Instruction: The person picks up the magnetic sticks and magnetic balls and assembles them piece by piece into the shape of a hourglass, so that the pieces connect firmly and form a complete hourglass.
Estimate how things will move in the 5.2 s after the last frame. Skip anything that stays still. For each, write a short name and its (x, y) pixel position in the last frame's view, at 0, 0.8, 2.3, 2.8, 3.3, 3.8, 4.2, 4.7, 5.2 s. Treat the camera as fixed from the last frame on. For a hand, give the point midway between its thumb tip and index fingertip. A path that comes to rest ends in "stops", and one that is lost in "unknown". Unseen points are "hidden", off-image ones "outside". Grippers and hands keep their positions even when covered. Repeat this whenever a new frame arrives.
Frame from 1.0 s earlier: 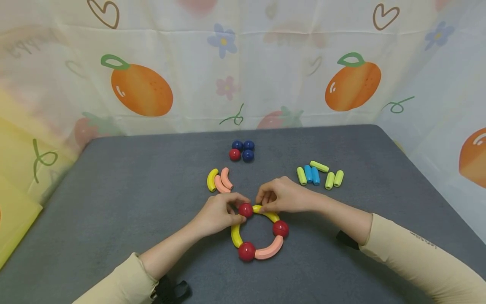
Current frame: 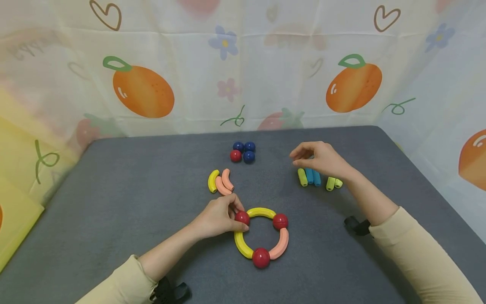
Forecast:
lime green magnetic stick: (302, 177) (302, 177) (286, 176) (277, 177) (257, 203) (254, 206) (251, 208) (247, 208) (244, 210)
right hand: (288, 162) (293, 170) (276, 180) (270, 180) (250, 207) (245, 211) (247, 206) (268, 179) (294, 167)

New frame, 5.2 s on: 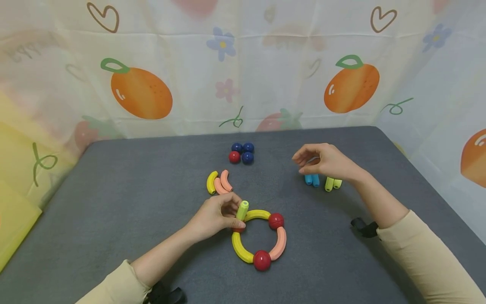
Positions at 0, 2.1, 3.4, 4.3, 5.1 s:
blue magnetic stick: (308, 178) (300, 164) (266, 210) (266, 214) (263, 213)
left hand: (241, 216) (241, 219) (241, 219) (244, 222) (236, 229)
right hand: (292, 167) (289, 165) (260, 214) (259, 218) (279, 188)

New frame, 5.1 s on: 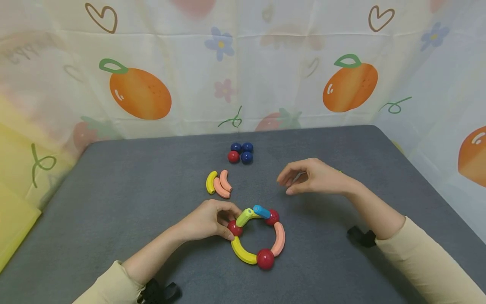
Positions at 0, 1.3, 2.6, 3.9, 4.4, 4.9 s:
ring of red magnetic balls and curved sticks: (257, 237) (257, 232) (257, 226) stops
blue magnetic stick: (262, 212) (255, 206) (248, 204) stops
blue magnetic stick: hidden (313, 177) (277, 204) (273, 218) (271, 216) (270, 215)
left hand: (235, 228) (236, 233) (236, 239) (239, 208) (241, 209) (244, 207)
right hand: (279, 188) (305, 173) (271, 202) (267, 212) (267, 216) (264, 218)

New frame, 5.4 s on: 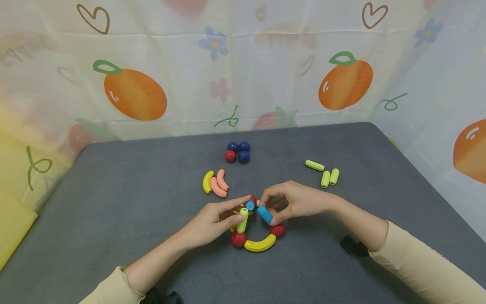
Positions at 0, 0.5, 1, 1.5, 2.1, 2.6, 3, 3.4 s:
left hand: (243, 206) (245, 209) (248, 211) (250, 213) stops
right hand: (261, 218) (261, 219) (261, 219) (259, 212) (245, 158) (226, 152) (222, 155) (222, 159)

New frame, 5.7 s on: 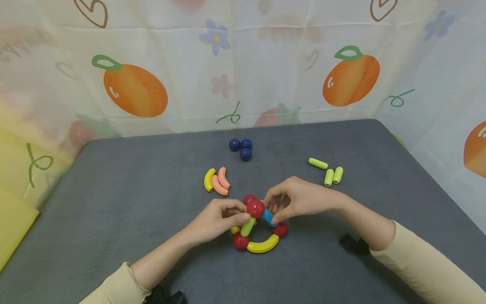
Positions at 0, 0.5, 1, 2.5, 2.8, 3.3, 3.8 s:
blue magnetic stick: hidden (251, 203) (251, 203) (243, 206) stops
lime green magnetic stick: (318, 163) (318, 163) (318, 163) (318, 163) (317, 165) (307, 157) (263, 174)
left hand: (247, 217) (249, 222) (246, 228) (246, 216) stops
right hand: (263, 217) (265, 219) (268, 215) (305, 160) (306, 162) (297, 154) (256, 168)

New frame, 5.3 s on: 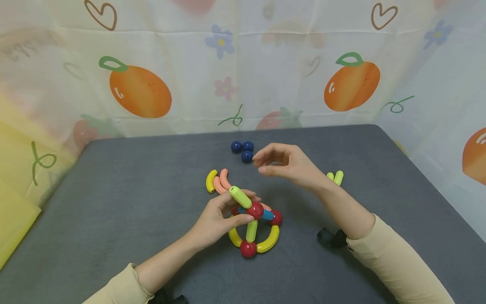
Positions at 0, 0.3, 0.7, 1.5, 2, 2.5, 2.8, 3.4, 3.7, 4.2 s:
lime green magnetic stick: (330, 177) (330, 177) (330, 177) (330, 177) (330, 177) (330, 177) (330, 177) (331, 181) (328, 183) (326, 187)
right hand: (252, 166) (257, 156) (251, 145) (241, 158) (240, 163) (252, 158) (295, 163) (320, 182) (318, 180) (317, 187)

